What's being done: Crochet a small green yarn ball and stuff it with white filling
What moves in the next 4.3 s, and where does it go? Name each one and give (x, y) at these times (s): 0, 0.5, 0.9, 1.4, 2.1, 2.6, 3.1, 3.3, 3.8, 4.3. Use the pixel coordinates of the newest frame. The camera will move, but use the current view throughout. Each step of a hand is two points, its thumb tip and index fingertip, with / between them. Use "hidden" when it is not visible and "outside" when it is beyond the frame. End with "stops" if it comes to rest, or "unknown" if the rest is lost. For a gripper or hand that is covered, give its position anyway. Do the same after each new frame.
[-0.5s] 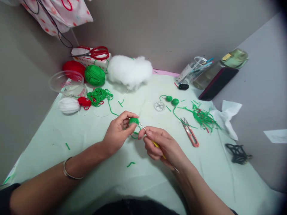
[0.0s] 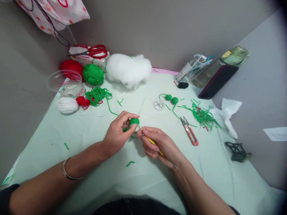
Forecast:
small green crocheted ball: (135, 122) (136, 126) (129, 110) (130, 111) (133, 110) (126, 117) (132, 111) (130, 113) (130, 111) (127, 114)
yellow-handled crochet hook: (156, 146) (145, 141) hidden hidden hidden hidden hidden hidden hidden hidden
left hand: (136, 124)/(139, 119) (137, 126)/(142, 125) (131, 110)/(130, 107) (133, 111)/(134, 107) (133, 110)/(130, 107) (127, 115)/(123, 115) (131, 107)/(129, 110) (133, 112)/(127, 112) (132, 111)/(128, 111) (128, 114)/(125, 112)
right hand: (141, 129)/(139, 138) (138, 135)/(135, 141) (139, 145)/(131, 152) (139, 123)/(139, 134) (134, 114)/(140, 125) (126, 125)/(126, 133) (130, 112)/(138, 125) (130, 117)/(132, 129) (130, 115)/(138, 125) (129, 122)/(135, 133)

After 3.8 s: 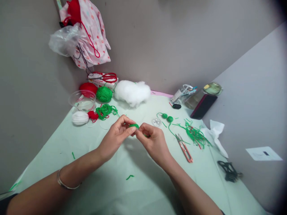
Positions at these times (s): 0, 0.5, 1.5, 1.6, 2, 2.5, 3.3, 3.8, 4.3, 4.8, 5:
small green crocheted ball: (134, 127) (131, 129) (133, 126) (133, 126) (132, 131) (134, 135) (133, 139) (133, 139) (137, 143) (146, 153) (141, 159)
small tuft of white filling: hidden hidden hidden hidden hidden hidden (149, 95) (131, 121) (112, 153) (127, 161) (130, 165)
left hand: (136, 127)/(133, 126) (133, 129)/(131, 127) (133, 126)/(135, 121) (133, 127)/(135, 122) (135, 132)/(135, 130) (134, 136)/(136, 132) (134, 85)/(134, 81) (137, 122)/(133, 111) (122, 149)/(119, 138) (136, 166)/(137, 157) (147, 171)/(144, 158)
right hand: (134, 130)/(140, 139) (133, 135)/(138, 144) (135, 133)/(137, 141) (134, 135)/(136, 143) (144, 120)/(142, 123) (132, 101)/(129, 98) (144, 98)/(145, 102) (137, 124)/(133, 106) (135, 154)/(134, 142) (146, 169)/(143, 149) (141, 173)/(138, 155)

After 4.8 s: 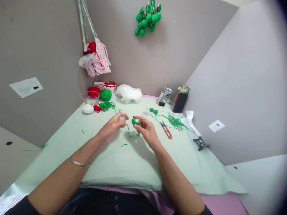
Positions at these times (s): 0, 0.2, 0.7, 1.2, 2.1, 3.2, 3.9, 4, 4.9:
small green crocheted ball: (135, 121) (131, 124) (129, 122) (132, 123) (137, 117) (128, 124) (127, 125) (128, 125) (128, 122)
small tuft of white filling: (122, 119) (124, 123) (123, 122) (125, 123) (128, 123) (125, 123) hidden hidden (130, 127)
left hand: (127, 121)/(128, 118) (134, 124)/(133, 121) (133, 123)/(130, 120) (133, 124)/(132, 121) (132, 121)/(132, 120) (129, 125)/(130, 123) (131, 130)/(130, 126) (131, 130)/(130, 126) (131, 124)/(132, 121)
right hand: (133, 125)/(133, 118) (131, 128)/(129, 119) (139, 121)/(140, 125) (132, 125)/(133, 133) (136, 119)/(136, 127) (125, 131)/(122, 131) (127, 128)/(127, 127) (128, 127)/(128, 128) (132, 126)/(130, 123)

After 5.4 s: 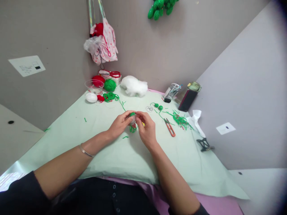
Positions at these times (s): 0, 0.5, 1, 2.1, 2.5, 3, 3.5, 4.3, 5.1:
left hand: (136, 117)/(138, 114) (136, 116)/(138, 115) (137, 117)/(139, 115) (133, 115)/(132, 113) (131, 116)/(133, 115) (135, 117)/(135, 115) (132, 117)/(131, 115) (133, 118)/(135, 117) (132, 119)/(131, 116)
right hand: (137, 118)/(135, 114) (137, 117)/(135, 116) (137, 119)/(134, 119) (139, 115)/(139, 117) (133, 119)/(132, 125) (135, 117)/(137, 123) (132, 121)/(132, 126) (133, 120)/(134, 123) (131, 124)/(133, 125)

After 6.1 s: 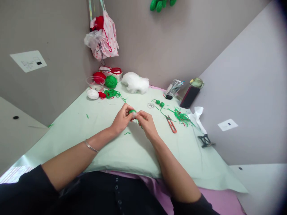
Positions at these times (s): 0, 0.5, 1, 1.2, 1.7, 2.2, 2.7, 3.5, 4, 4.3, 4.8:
left hand: (137, 114)/(132, 111) (138, 113)/(134, 112) (135, 112)/(133, 112) (137, 113)/(137, 110) (137, 113)/(132, 110) (137, 112)/(134, 111) (133, 112)/(131, 111) (136, 112)/(134, 109) (136, 113)/(134, 110) (137, 113)/(135, 109) (132, 107)/(132, 106)
right hand: (135, 114)/(136, 120) (135, 115)/(137, 121) (134, 115)/(137, 121) (137, 112)/(141, 119) (136, 112)/(136, 120) (135, 113)/(138, 121) (130, 118)/(129, 122) (135, 111)/(136, 119) (133, 112)/(133, 120) (135, 112)/(136, 120) (130, 116)/(129, 121)

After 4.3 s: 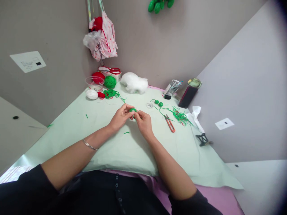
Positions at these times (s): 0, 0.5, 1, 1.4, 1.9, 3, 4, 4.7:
left hand: (135, 112)/(134, 109) (131, 107)/(131, 105) (135, 111)/(132, 110) (131, 107)/(130, 109) (132, 112)/(132, 111) (132, 108)/(132, 110) (133, 114)/(132, 111) (132, 112)/(129, 111)
right hand: (134, 111)/(135, 120) (129, 116)/(128, 121) (134, 111)/(135, 119) (128, 117)/(127, 121) (136, 110)/(136, 112) (130, 117)/(131, 120) (131, 112)/(133, 119) (131, 114)/(133, 120)

